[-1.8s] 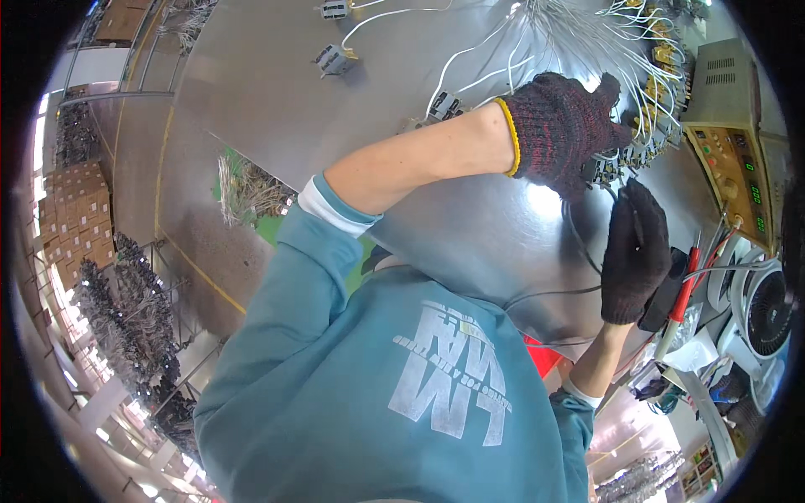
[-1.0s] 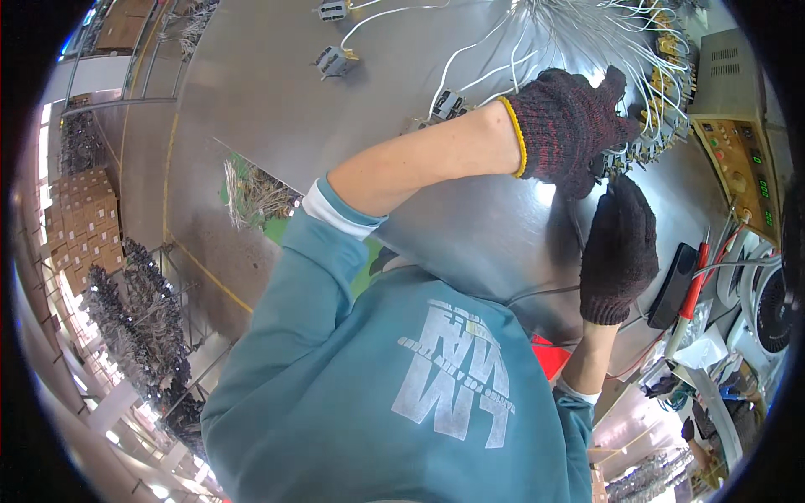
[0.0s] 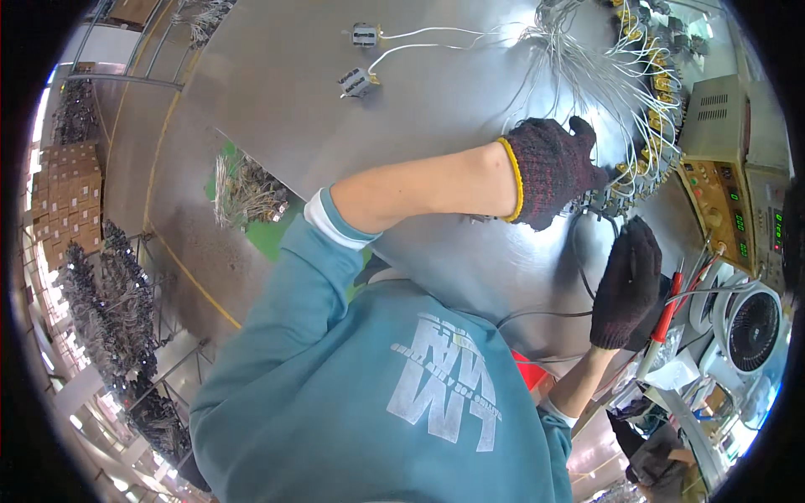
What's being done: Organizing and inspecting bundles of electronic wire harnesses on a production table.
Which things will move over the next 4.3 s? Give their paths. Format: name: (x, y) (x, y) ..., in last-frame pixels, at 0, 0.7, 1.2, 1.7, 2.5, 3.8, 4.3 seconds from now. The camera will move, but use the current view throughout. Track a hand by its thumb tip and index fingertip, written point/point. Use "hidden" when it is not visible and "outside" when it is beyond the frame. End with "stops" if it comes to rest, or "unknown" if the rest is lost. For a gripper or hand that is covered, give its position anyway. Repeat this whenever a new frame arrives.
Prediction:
large bundle of white wires with gray and yellow connectors: (610, 101) (611, 99) (607, 97) (610, 97) (602, 95) (606, 85) (615, 79)
test probe with gray cable: (619, 226) (604, 218) (587, 210) (577, 210) (569, 208) (573, 213) (584, 221)
left hand: (538, 208)/(587, 177) (545, 211)/(595, 175) (545, 212)/(588, 174) (553, 207)/(593, 175) (537, 206)/(575, 149) (488, 199)/(536, 121) (534, 236)/(562, 156)
right hand: (625, 243)/(635, 222) (608, 234)/(615, 212) (595, 228)/(597, 205) (585, 227)/(592, 205) (578, 224)/(582, 199) (581, 227)/(586, 202) (589, 233)/(596, 210)

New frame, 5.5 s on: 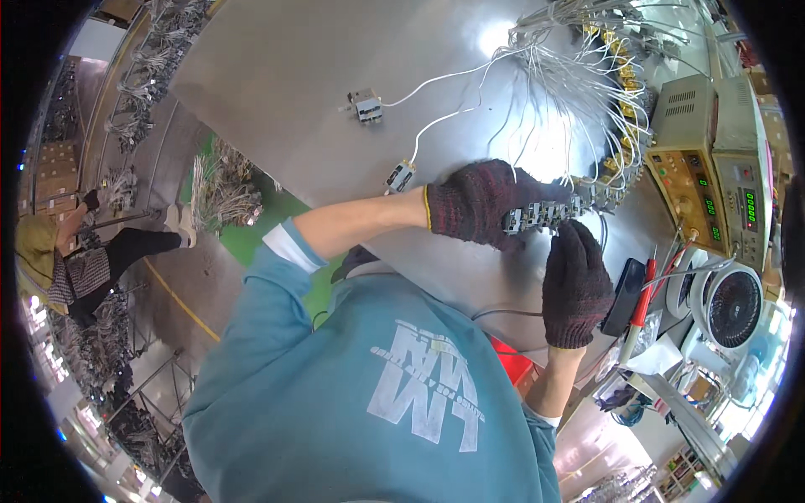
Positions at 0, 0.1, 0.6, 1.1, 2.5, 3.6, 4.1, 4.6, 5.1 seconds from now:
large bundle of white wires with gray and yellow connectors: (581, 101) (579, 102) (580, 102) (581, 101) (580, 99) (576, 104) (600, 106) (585, 101) (583, 111)
test probe with gray cable: (561, 229) (559, 228) (553, 231) (552, 229) (558, 233) (519, 229) (504, 230) (507, 233) (524, 236)
left hand: (515, 245)/(564, 194) (515, 246)/(562, 193) (523, 243)/(570, 197) (526, 240)/(570, 200) (538, 234)/(577, 188) (516, 228)/(551, 190) (459, 197)/(484, 156) (407, 212)/(441, 143) (495, 251)/(535, 194)
right hand: (562, 244)/(567, 224) (561, 243)/(565, 223) (553, 245)/(557, 225) (551, 244)/(555, 224) (555, 248)/(561, 227) (511, 262)/(513, 237) (500, 264)/(502, 237) (503, 264)/(503, 242) (523, 270)/(522, 246)

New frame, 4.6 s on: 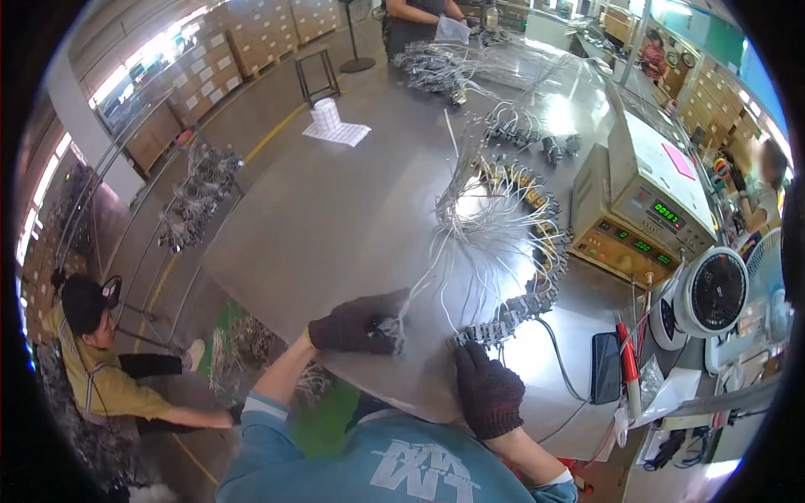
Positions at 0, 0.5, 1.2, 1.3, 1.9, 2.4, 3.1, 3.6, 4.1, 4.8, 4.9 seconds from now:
large bundle of white wires with gray and yellow connectors: (493, 233) (500, 240) (502, 246) (501, 248) (498, 247) (495, 244) (492, 245) (494, 233) (495, 242) (505, 226) (512, 227)
test probe with gray cable: (463, 346) (464, 340) (453, 348) (450, 349) (439, 351) (434, 354) (427, 358) (448, 353) (547, 345) (544, 354) (544, 355)
left hand: (389, 351)/(403, 300) (464, 364)/(480, 314) (480, 362)/(493, 320) (480, 362)/(492, 320) (479, 364)/(491, 320) (467, 373)/(489, 328) (467, 368)/(475, 319) (463, 373)/(482, 328) (412, 214)/(415, 209) (421, 216)/(426, 211) (420, 217)/(426, 212)
right hand: (468, 369)/(462, 352) (487, 368)/(479, 352) (484, 370)/(484, 355) (481, 371)/(482, 356) (481, 372)/(477, 353) (485, 374)/(480, 355) (473, 380)/(468, 361) (489, 379)/(485, 365) (569, 346)/(577, 330) (457, 225)/(450, 212) (465, 226)/(456, 219)

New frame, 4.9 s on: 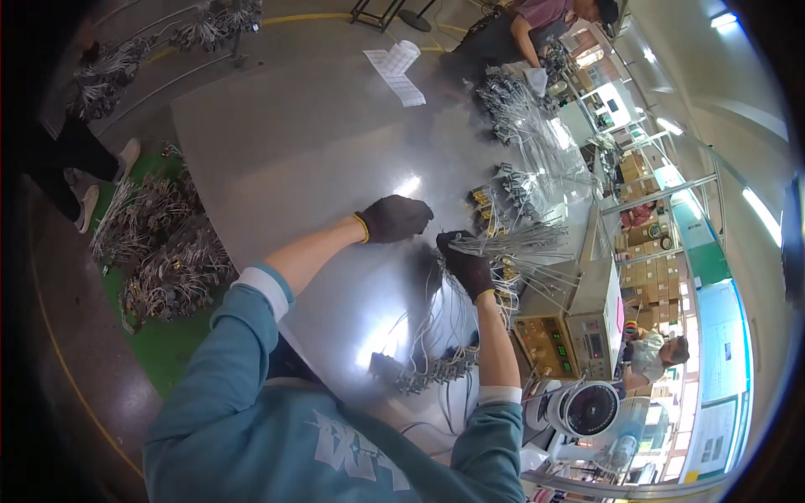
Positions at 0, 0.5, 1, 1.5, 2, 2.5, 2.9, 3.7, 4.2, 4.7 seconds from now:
large bundle of white wires with gray and yellow connectors: (475, 274) (499, 302) (512, 283) (535, 200) (524, 180) stops
left hand: (421, 222)/(425, 218) (419, 219)/(423, 216) (395, 175)/(398, 170) (393, 173)/(394, 165) (385, 179)/(387, 172) (306, 240)/(315, 230) (199, 348)/(194, 340) (213, 376)/(207, 372) (161, 382)/(148, 382) (139, 374)/(126, 372)
right hand: (443, 249)/(439, 238) (524, 263)/(521, 251) (598, 235)/(596, 221) (589, 189)/(582, 182) (404, 233)/(409, 218) (376, 255)/(374, 244) (305, 243)/(295, 233) (278, 235)/(269, 226) (272, 235)/(265, 224) (257, 227)/(256, 214)

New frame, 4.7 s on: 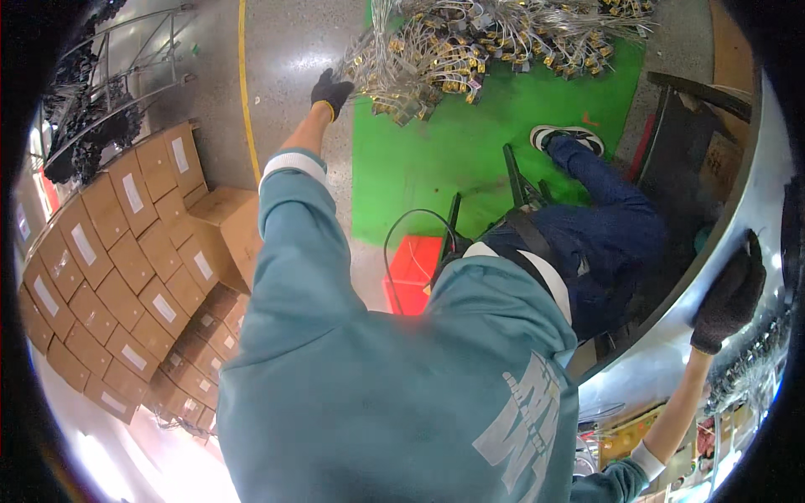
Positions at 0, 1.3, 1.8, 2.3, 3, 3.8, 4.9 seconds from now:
small bundle of white wires with gray and yellow connectors: (384, 78) (366, 154) (421, 207) (417, 172) hidden (685, 484) (724, 371)
left hand: (353, 84)/(332, 68) (372, 166)/(367, 164) (418, 225)/(425, 229) (416, 232)/(421, 227) unknown
right hand: (744, 256)/(751, 235) (740, 275)/(746, 258) (750, 283)/(756, 259) (741, 320)/(752, 298) unknown

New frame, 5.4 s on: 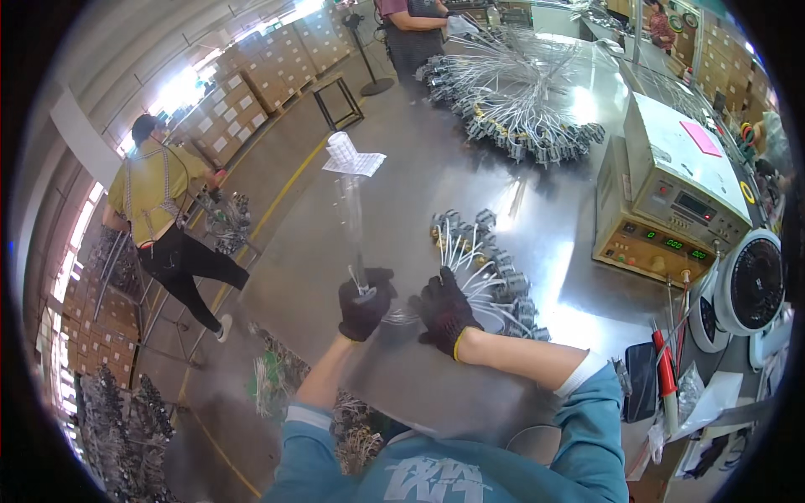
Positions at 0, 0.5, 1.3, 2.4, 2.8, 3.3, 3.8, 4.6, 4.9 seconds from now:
small bundle of white wires with gray and yellow connectors: (428, 292) (462, 282) (449, 273) (452, 277) (446, 277) (445, 282) (435, 291) (435, 303) (439, 301)
left hand: (381, 286)/(389, 273) (411, 235)/(415, 226) (427, 231)/(428, 227) (416, 233)/(424, 226) (413, 230)/(420, 226) (414, 219)/(419, 217) (417, 222)/(424, 220) (425, 223)/(431, 220) (424, 220)/(431, 217)
right hand: (417, 333)/(420, 304) (492, 336)/(497, 295) (490, 330)/(495, 301) (468, 334)/(480, 307) (477, 346)/(482, 328) (527, 274)/(537, 264) (516, 272)/(518, 257) (520, 323)/(522, 309) (513, 305)/(510, 290)

